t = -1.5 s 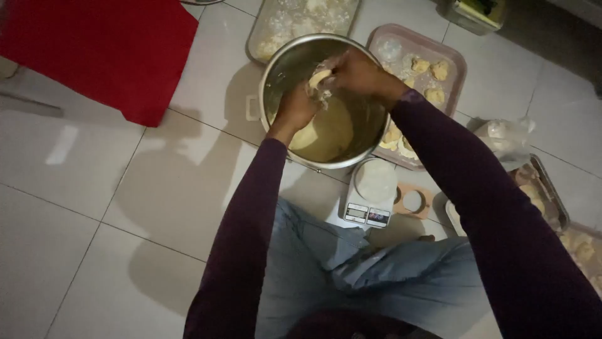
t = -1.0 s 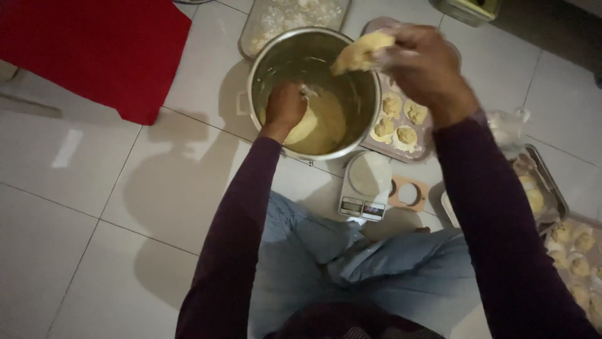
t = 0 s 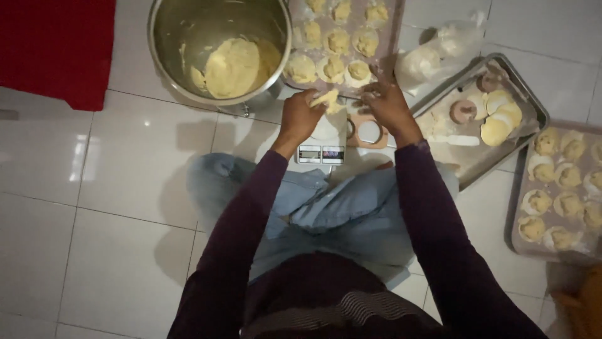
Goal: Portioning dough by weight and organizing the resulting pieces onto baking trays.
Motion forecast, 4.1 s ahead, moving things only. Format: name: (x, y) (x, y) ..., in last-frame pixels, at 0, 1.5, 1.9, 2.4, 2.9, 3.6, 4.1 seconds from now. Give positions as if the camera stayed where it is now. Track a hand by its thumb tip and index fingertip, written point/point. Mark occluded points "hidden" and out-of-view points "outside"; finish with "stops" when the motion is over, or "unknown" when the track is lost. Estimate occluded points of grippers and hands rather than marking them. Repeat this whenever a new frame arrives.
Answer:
piece of yellow dough: (327, 101) (229, 30) (204, 51) hidden hidden hidden hidden
white digital kitchen scale: (323, 137) (323, 137) (323, 137) (323, 137) (323, 137) (314, 129) (314, 130)
left hand: (323, 105)/(316, 89) (188, 71)/(182, 50) (170, 60)/(154, 35) (179, 70)/(168, 43) (291, 133)/(290, 128) (296, 150)/(289, 142) (298, 150)/(296, 139)
right hand: (363, 97)/(370, 68) (248, 47)/(222, 4) (221, 45)/(195, 32) (211, 17)/(203, 4) (342, 122)/(341, 111) (333, 120)/(336, 107) (331, 125)/(339, 109)

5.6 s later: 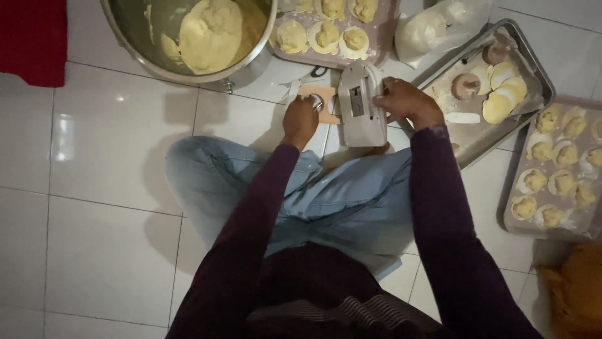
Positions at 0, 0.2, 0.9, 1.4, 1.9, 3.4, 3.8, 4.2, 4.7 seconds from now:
white digital kitchen scale: (361, 105) (362, 106) (366, 91) (368, 76) (376, 76) (367, 89) (351, 108) (315, 133) (266, 150)
small black battery: (316, 103) (313, 103) (302, 102) (292, 102) (401, 93) (391, 102) (375, 116) (334, 138) (278, 154)
left hand: (315, 111)/(315, 100) (312, 108)/(312, 107) (312, 108)/(311, 107) (296, 107)/(294, 91) (394, 86)/(404, 62) (395, 80)/(403, 60) (374, 99)/(377, 83) (325, 122)/(268, 71) (272, 143)/(238, 105)
right hand: (377, 100)/(389, 86) (372, 104)/(387, 88) (391, 91)/(385, 78) (403, 84)/(393, 65) (411, 88)/(401, 58) (400, 97)/(390, 73) (383, 109)/(370, 84) (342, 134)/(327, 107) (289, 149)/(278, 131)

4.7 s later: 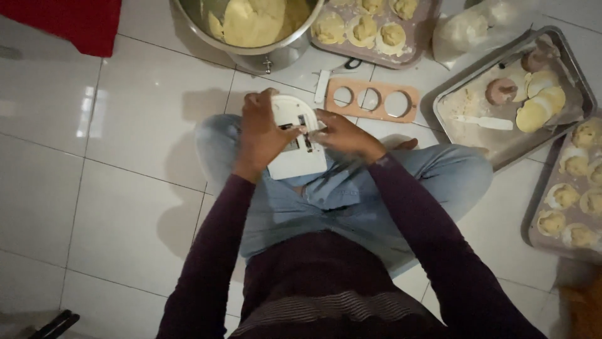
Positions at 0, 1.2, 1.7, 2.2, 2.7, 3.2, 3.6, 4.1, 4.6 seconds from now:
white digital kitchen scale: (294, 137) (302, 140) (308, 145) (304, 148) stops
white plastic battery cover: (322, 87) (318, 79) (369, 83) (345, 124) (352, 147) (343, 153) (329, 152) (324, 161) (323, 159)
small black battery: (308, 141) (311, 149) (316, 151) (316, 157) (316, 159) (316, 160) (316, 160) (316, 164) (315, 165)
left hand: (303, 129)/(275, 87) (311, 138)/(302, 101) (313, 141)/(304, 104) (315, 140)/(304, 105) (317, 143)/(305, 106) stops
right hand: (317, 139)/(308, 119) (325, 85)/(325, 75) (368, 88)/(366, 82) (364, 130)/(365, 117) (365, 146)/(365, 134) (347, 143)/(345, 131) (328, 155)/(332, 147) (324, 159)/(325, 159) (324, 158)/(320, 162)

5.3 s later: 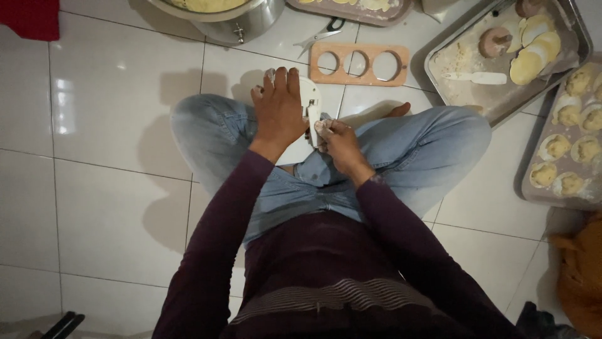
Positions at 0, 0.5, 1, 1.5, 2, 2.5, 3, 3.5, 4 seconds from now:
white plastic battery cover: (314, 124) (310, 124) (330, 121) (329, 121) (330, 117) (335, 115) (336, 110) stops
left hand: (303, 115)/(292, 70) (297, 115)/(287, 71) (298, 117)/(293, 73) (308, 133)/(301, 70) (304, 132)/(301, 70) (305, 129)/(304, 71) (307, 116)/(301, 71) (309, 116)/(303, 70) (305, 114)/(303, 68)
right hand: (318, 128)/(316, 128) (314, 125)/(314, 126) (335, 124)/(331, 123) (335, 127)/(330, 122) (335, 120)/(333, 122) (342, 120)/(339, 104) (320, 116)/(326, 114) (322, 108)/(332, 99) (322, 112)/(325, 100)

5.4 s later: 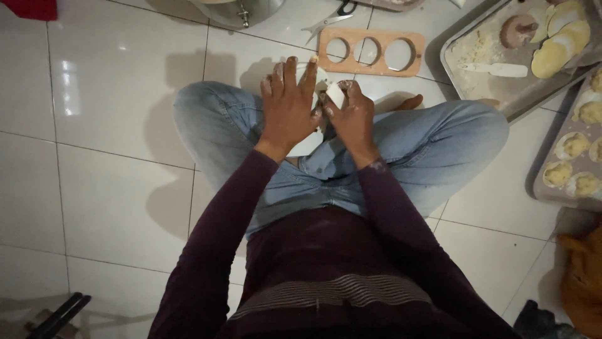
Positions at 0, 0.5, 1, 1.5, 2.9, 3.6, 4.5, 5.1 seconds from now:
white plastic battery cover: (336, 95) (332, 100) (335, 100) (341, 98) (384, 88) (381, 91) (344, 93) (337, 93)
left hand: (316, 104)/(311, 59) (314, 106)/(310, 59) (318, 97)/(306, 60) (318, 97)/(308, 63) (314, 92)/(311, 63) (313, 94)/(303, 65) (308, 109)/(306, 59) (306, 105)/(305, 58)
right hand: (325, 98)/(339, 87) (330, 112)/(329, 88) (331, 109)/(331, 98) (353, 114)/(347, 88) (417, 107)/(398, 94) (395, 87)/(402, 90) (335, 107)/(344, 83) (331, 102)/(331, 90)

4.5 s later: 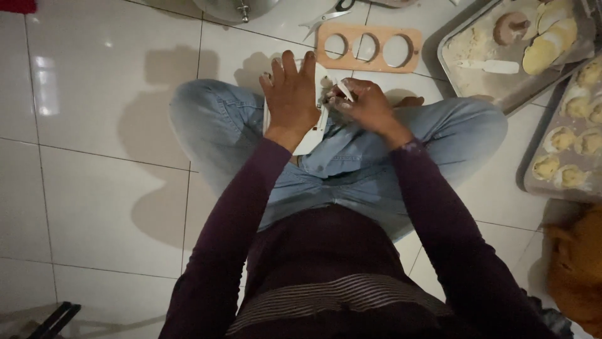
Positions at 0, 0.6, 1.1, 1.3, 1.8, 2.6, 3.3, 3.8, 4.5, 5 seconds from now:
white plastic battery cover: (344, 90) (339, 92) (349, 81) (347, 81) (345, 84) (359, 99) (326, 112) (326, 112) (325, 122) (322, 120)
left hand: (308, 106)/(307, 55) (306, 103)/(307, 55) (309, 104)/(306, 56) (309, 104)/(305, 55) (309, 102)/(305, 56) (306, 101)/(304, 55) (307, 98)/(311, 56) (310, 103)/(311, 78) (308, 103)/(310, 83) (307, 101)/(308, 83)
right hand: (336, 105)/(344, 80) (332, 100)/(333, 88) (327, 95)/(335, 91) (325, 93)/(336, 92) (323, 98)/(336, 95) (357, 105)/(355, 94) (330, 125)/(340, 104) (330, 121)/(339, 107) (328, 122)/(332, 129) (328, 120)/(324, 125)

